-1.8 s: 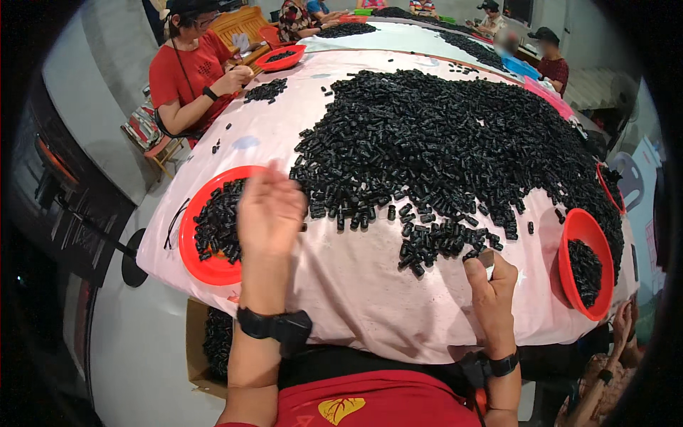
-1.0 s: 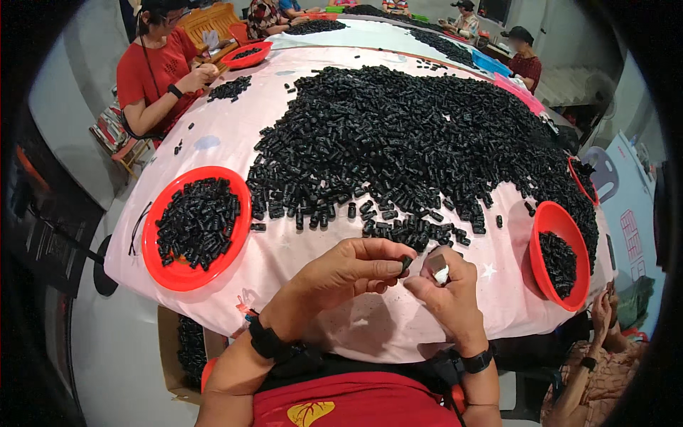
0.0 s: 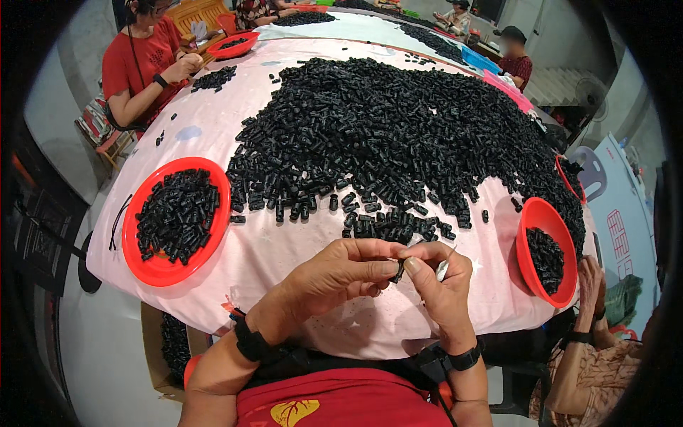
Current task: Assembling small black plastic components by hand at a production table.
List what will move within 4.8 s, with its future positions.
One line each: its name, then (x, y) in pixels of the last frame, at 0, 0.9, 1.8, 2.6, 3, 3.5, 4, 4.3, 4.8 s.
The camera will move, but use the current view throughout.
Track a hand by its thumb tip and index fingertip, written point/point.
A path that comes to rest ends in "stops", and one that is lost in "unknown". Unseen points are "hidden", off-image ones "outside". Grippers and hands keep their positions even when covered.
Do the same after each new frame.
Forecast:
small metal blade with white wrapped grip: (443, 267) (440, 271) (449, 264) (420, 265) (418, 263) (415, 262) (414, 261) (443, 267) (440, 268)
small black plastic component: (398, 271) (405, 258) (406, 262) (405, 263) (404, 263) (403, 261) (402, 259) (403, 263) (401, 249)
left hand: (391, 266)/(404, 254) (390, 253)/(395, 252) (394, 259)/(400, 255) (393, 258)/(408, 249) (389, 257)/(403, 250) (388, 255)/(400, 249) (388, 255)/(400, 249) (390, 259)/(400, 252) (391, 253)/(401, 241)
right hand: (406, 263)/(406, 256) (397, 267)/(406, 245) (415, 265)/(407, 247) (389, 275)/(409, 267) (385, 275)/(410, 263) (385, 274)/(405, 260) (385, 272)/(405, 261) (410, 261)/(418, 248) (409, 260)/(415, 256)

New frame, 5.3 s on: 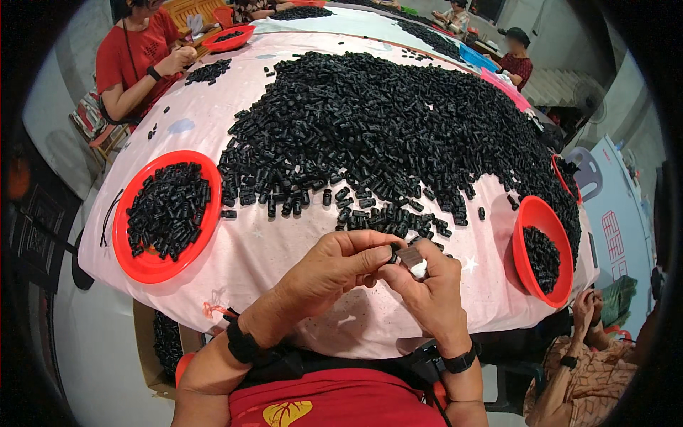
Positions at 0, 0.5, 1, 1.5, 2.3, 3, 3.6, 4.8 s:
small metal blade with white wrapped grip: (413, 262) (407, 260) (404, 258) (407, 260) (402, 261) (401, 260) (404, 257) (398, 260)
right hand: (383, 269)/(402, 261) (377, 273)/(397, 259) (376, 270)/(394, 252) stops

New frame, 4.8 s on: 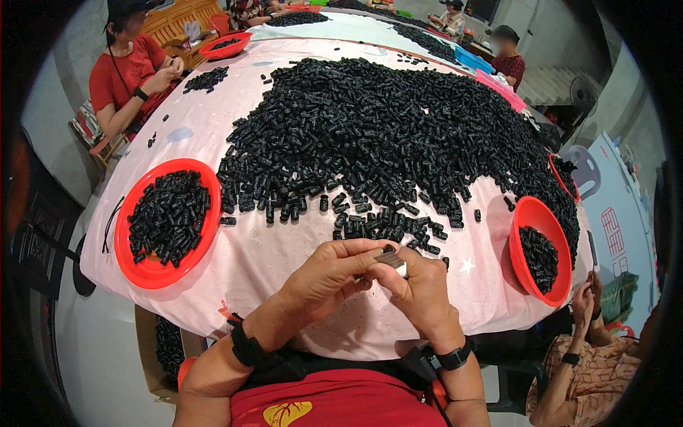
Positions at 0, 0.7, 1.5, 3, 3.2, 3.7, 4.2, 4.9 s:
small metal blade with white wrapped grip: (394, 263) (422, 268) (401, 263) (419, 253) (419, 251) (418, 251) (424, 264) (435, 264)
small black plastic component: (324, 203) (324, 203) (324, 203) (324, 203) (327, 201) (365, 236) (387, 259) (392, 267)
left hand: (378, 254)/(392, 246) (376, 246)/(389, 238) (376, 256)/(394, 252) (313, 187)/(321, 186) (328, 206)/(330, 195) (363, 248)/(367, 223) (380, 267)/(381, 252) (386, 262)/(394, 263)
right hand: (371, 271)/(388, 257) (394, 260)/(402, 251) (372, 278)/(390, 264) (400, 253)/(402, 263) (401, 252)/(400, 256) (394, 251)/(396, 242) (393, 264)/(391, 252) (403, 260)/(398, 256)

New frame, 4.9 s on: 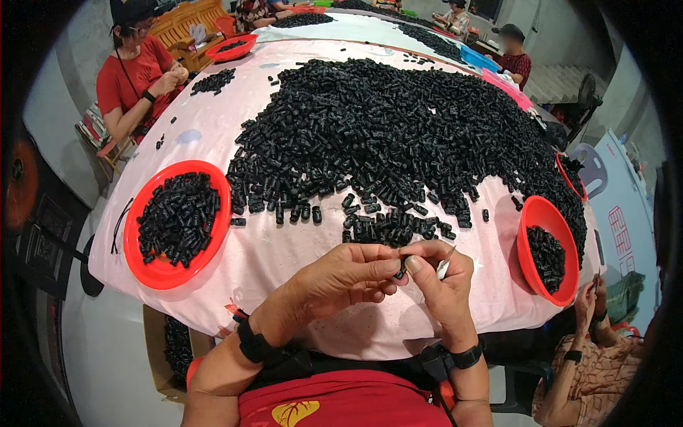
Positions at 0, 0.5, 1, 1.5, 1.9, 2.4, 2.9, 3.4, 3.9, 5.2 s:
small metal blade with white wrapped grip: (444, 265) (454, 263) (443, 268) (445, 270) (444, 270) (422, 265) (415, 266) (414, 266) (415, 268) (432, 272)
left hand: (396, 263)/(403, 263) (393, 260)/(404, 257) (394, 259)/(402, 260) (396, 256)/(404, 260) (397, 261)/(407, 258) (393, 262)/(409, 253) (389, 264)/(405, 252) (390, 264)/(402, 253) (391, 265)/(403, 254) (393, 251)/(406, 245)
right hand: (412, 260)/(407, 256) (421, 256)/(423, 251) (413, 263)/(410, 249) (412, 264)/(410, 249) (407, 262)/(408, 244) (389, 283)/(409, 271) (385, 280)/(410, 272) (386, 280)/(408, 272) (385, 282)/(405, 271) (394, 272)/(409, 263)

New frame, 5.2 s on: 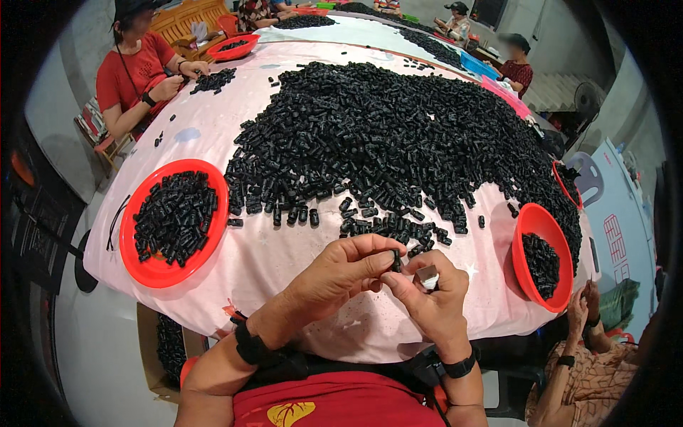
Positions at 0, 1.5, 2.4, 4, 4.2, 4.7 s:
small metal blade with white wrapped grip: (428, 276) (400, 271) (407, 269) (432, 270) (435, 269) (441, 270)
small black plastic component: (396, 259) (396, 261) (393, 269) (391, 268) (393, 270) (394, 274)
right hand: (391, 276)/(406, 267) (374, 285)/(391, 273) (378, 282)/(397, 271) (397, 269)/(402, 258) (402, 264)/(405, 258) (404, 265)/(406, 263)

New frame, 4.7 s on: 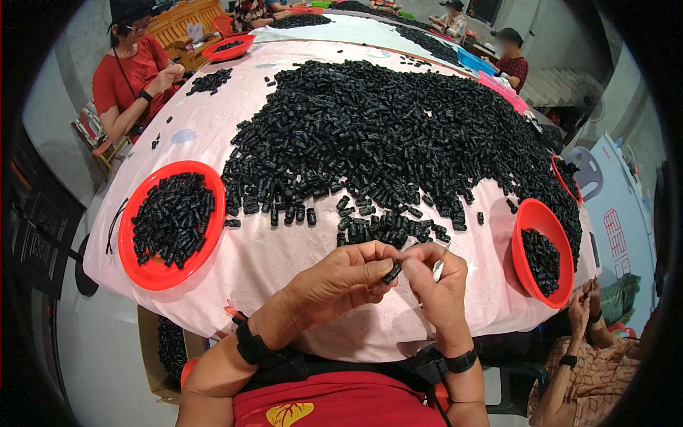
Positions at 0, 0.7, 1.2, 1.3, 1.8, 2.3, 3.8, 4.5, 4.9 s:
small metal blade with white wrapped grip: (439, 268) (450, 256) (438, 253) (437, 258) (425, 259) (426, 263) (436, 273) (434, 272) (441, 267)
small black plastic component: (392, 272) (338, 210) hidden hidden hidden hidden hidden hidden hidden
small black plastic component: (312, 217) (312, 217) (312, 217) (312, 217) (347, 237) (386, 258) (397, 266) (396, 265) (394, 261)
left hand: (388, 263)/(399, 258) (324, 206)/(338, 205) (172, 183)/(182, 177) (229, 170)/(240, 169) (320, 223)/(317, 208) (380, 269)/(383, 245) (385, 261)/(394, 259) (385, 261)/(395, 256) (384, 259)/(397, 249)
right hand: (401, 264)/(403, 261) (420, 248)/(412, 256) (412, 248)/(407, 258) (410, 252)/(406, 260) (397, 257)/(395, 265) (394, 260)/(394, 251) (404, 268)/(396, 251) (396, 270)/(395, 252) (406, 261)/(412, 255)

